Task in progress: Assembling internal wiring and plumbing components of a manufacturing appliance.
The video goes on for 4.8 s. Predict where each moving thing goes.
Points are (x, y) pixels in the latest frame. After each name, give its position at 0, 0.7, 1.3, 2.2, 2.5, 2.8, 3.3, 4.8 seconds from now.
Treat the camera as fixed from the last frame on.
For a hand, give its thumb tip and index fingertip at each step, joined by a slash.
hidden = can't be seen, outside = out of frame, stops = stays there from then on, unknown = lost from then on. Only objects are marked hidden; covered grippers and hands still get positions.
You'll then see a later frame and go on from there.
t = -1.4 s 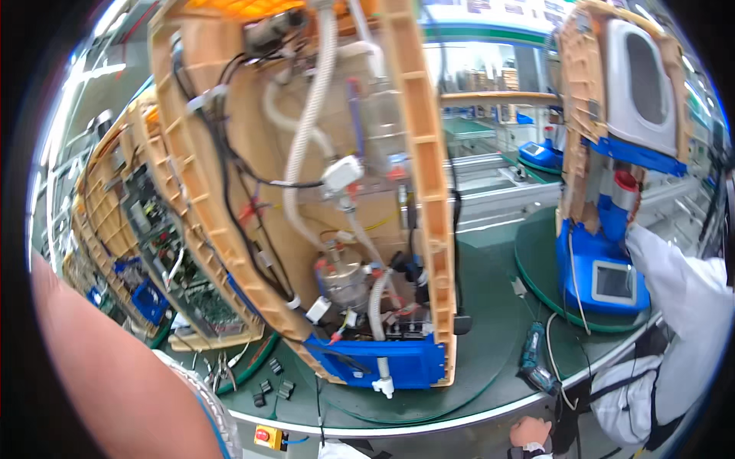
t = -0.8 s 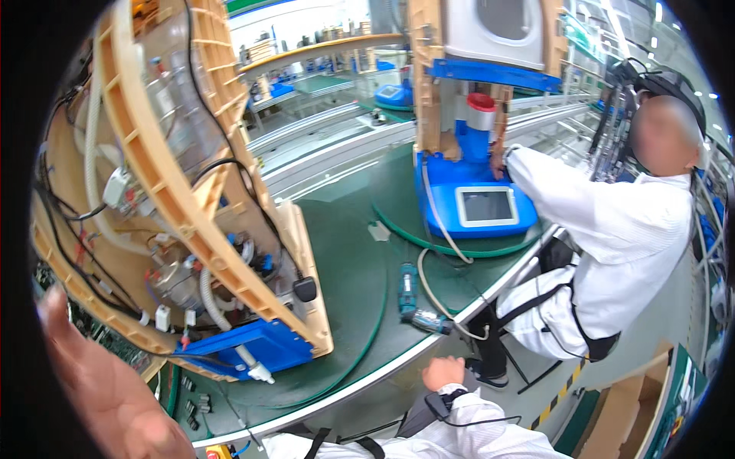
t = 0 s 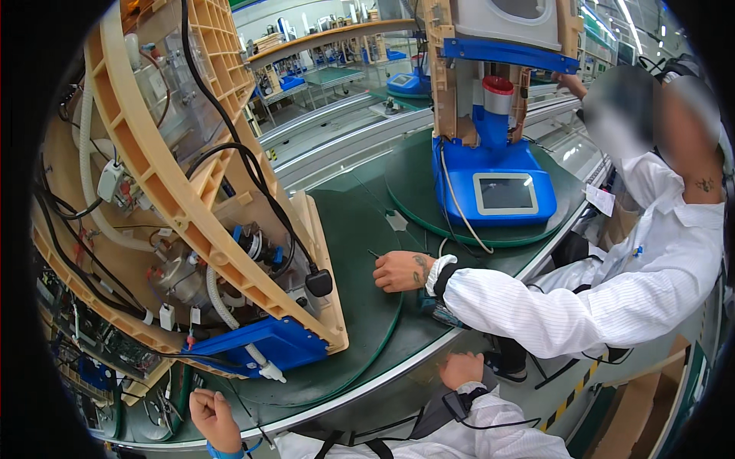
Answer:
tan appliance chassis with tubing: (167, 207) (167, 207) (167, 207) (164, 207) (164, 208) (162, 206) (159, 227) (206, 207)
left hand: (216, 395)/(214, 410) (222, 383)/(219, 383) (242, 365)/(234, 369) (283, 277)/(275, 267) (285, 277)/(280, 275) (285, 276)/(281, 274) (273, 305)/(263, 298) (203, 322)/(199, 309)
right hand: (442, 366)/(451, 365) (444, 365)/(450, 364) (446, 364)/(450, 364) (446, 364)/(452, 364) (447, 363)/(453, 363) (448, 360)/(454, 360) (462, 360)/(467, 360) (350, 340)/(350, 333)

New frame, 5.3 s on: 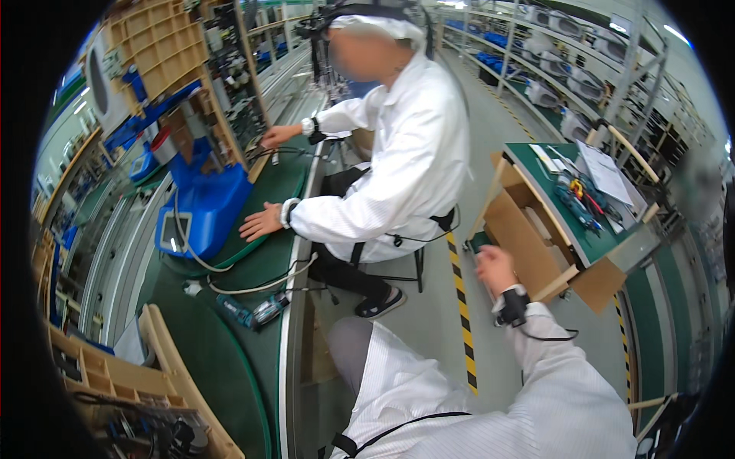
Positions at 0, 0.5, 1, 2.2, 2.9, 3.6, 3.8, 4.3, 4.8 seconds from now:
tan appliance chassis with tubing: (126, 402) (130, 398) (98, 370) (101, 411) (95, 408) stops
round green turntable: (178, 390) (179, 382) (190, 420) (210, 437) stops
small red screwdriver: (474, 248) (597, 209) hidden hidden hidden hidden hidden hidden hidden
left hand: outside outside (144, 453)/(138, 450) unknown
right hand: (478, 255)/(478, 248) (599, 214)/(603, 206) (585, 205)/(585, 198) (352, 324)/(357, 329) (338, 323)/(344, 328) (339, 323)/(344, 327) (341, 324)/(346, 328) (346, 327)/(352, 327) (345, 335)/(348, 333)

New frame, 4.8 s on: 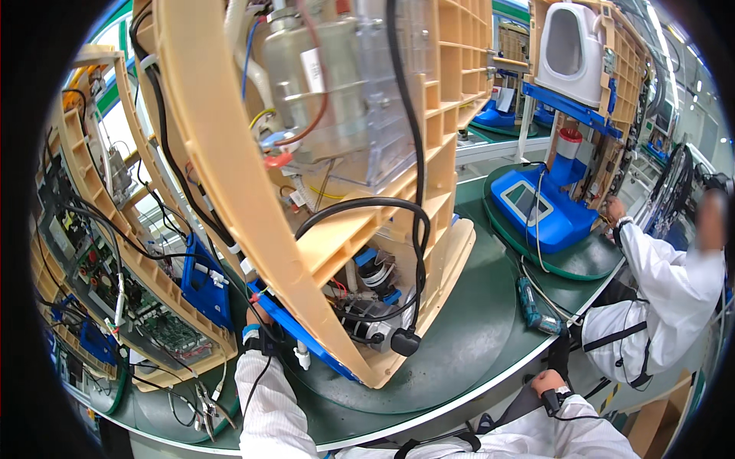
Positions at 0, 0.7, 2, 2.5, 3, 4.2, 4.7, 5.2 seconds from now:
tan appliance chassis with tubing: (327, 166) (327, 166) (327, 166) (327, 166) (306, 127) (315, 143) (326, 150) (317, 159)
round green turntable: (402, 333) (402, 333) (402, 333) (402, 333) (419, 319) (413, 324) (417, 329) (421, 329)
thin black wire with connector: (248, 296) (268, 315) (261, 302) hidden hidden hidden hidden hidden
left hand: (265, 304)/(262, 295) (275, 327)/(270, 320) (244, 307)/(251, 309) (231, 321)/(219, 283) (300, 294)/(267, 282) (242, 253)/(232, 243) (238, 241)/(234, 240) (229, 234)/(225, 233)

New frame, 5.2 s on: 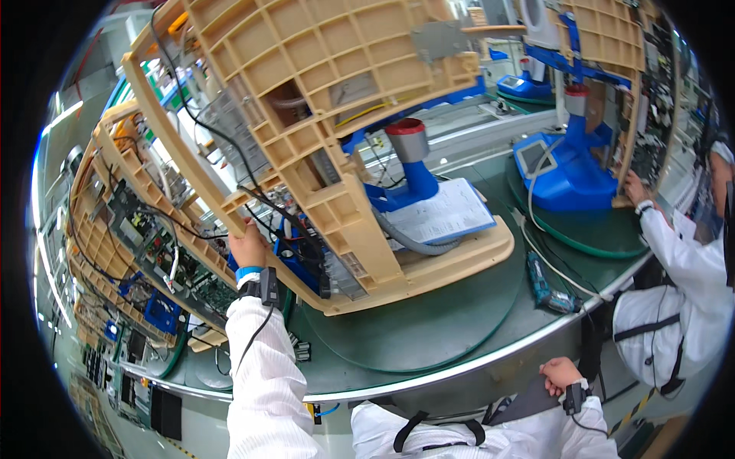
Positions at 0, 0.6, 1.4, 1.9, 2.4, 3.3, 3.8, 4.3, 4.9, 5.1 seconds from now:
tan appliance chassis with tubing: (316, 155) (313, 136) stops
blue clipboard with paper: (436, 215) (436, 215) (436, 215) (436, 215) (436, 215) (436, 215) (442, 222) (479, 192) (523, 183) (503, 190)
grey corrugated hose: (423, 247) (423, 247) (423, 247) (423, 247) (423, 247) (423, 247) (423, 247) (417, 227) (471, 238) (474, 297)
left hand: (251, 218)/(249, 218) (348, 330)/(351, 322) (374, 349)/(379, 343) (378, 342)/(376, 336) (378, 352)/(382, 346) (384, 355)/(388, 350) (393, 351)/(391, 345) (451, 256)/(444, 234) (463, 274)/(462, 252) (428, 345)/(461, 318)
right hand: (543, 369)/(542, 376) (643, 438)/(634, 440) unknown

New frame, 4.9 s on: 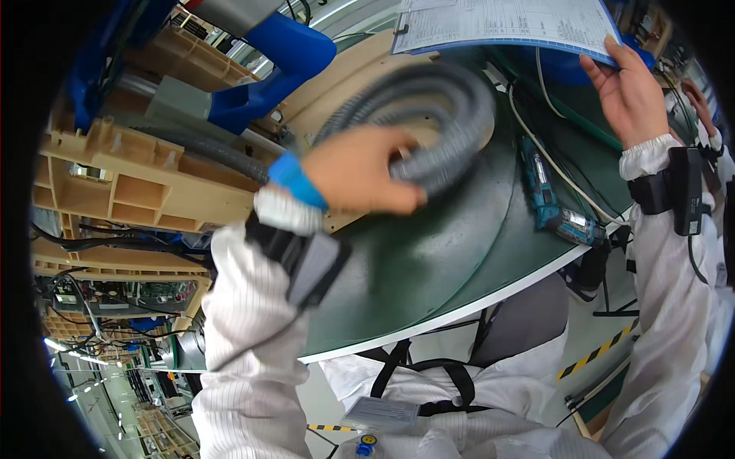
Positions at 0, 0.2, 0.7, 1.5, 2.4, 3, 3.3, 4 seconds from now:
blue clipboard with paper: (505, 21) (469, 35) (381, 101) (372, 105) stops
grey corrugated hose: (413, 126) (432, 254) (422, 275) (430, 327) (394, 338) (507, 331) (528, 371) (619, 333)
left hand: (407, 201)/(404, 150) (364, 344)/(412, 292) (441, 368)/(439, 313) (448, 377)/(452, 360) (416, 366)/(413, 353) (372, 383)/(368, 373) (395, 409)/(395, 399) (377, 374)/(375, 360)
right hand: (611, 37)/(595, 31) (563, 41)/(552, 39) (454, 79)/(476, 65) (518, 255)/(512, 259) outside/(353, 434) (561, 328)/(574, 300) (428, 446)/(431, 422) (581, 368)/(583, 367)

